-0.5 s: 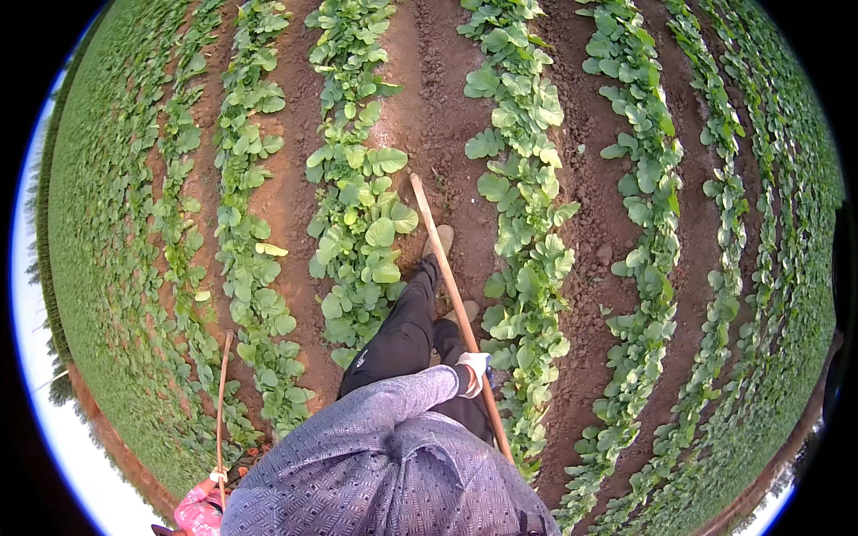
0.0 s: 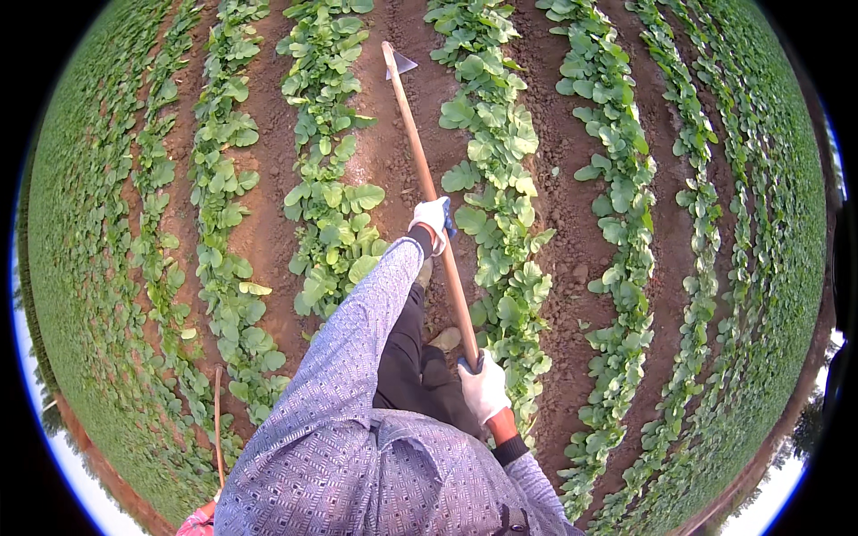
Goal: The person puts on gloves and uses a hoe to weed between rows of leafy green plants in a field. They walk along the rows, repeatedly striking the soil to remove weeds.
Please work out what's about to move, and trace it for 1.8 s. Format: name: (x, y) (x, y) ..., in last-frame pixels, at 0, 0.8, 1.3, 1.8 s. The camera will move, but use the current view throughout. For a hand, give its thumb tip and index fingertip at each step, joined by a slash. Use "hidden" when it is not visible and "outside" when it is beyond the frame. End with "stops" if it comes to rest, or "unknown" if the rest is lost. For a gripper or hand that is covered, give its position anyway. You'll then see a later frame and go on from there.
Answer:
wooden-handled hoe: (429, 192) (426, 170) (459, 197) (430, 96)
left hand: (442, 199)/(440, 210) (451, 187)/(449, 196) (484, 226)/(480, 236) (447, 113)/(448, 120)
right hand: (461, 366)/(473, 362) (482, 354)/(497, 346) (515, 450)/(529, 447) (503, 291)/(518, 292)

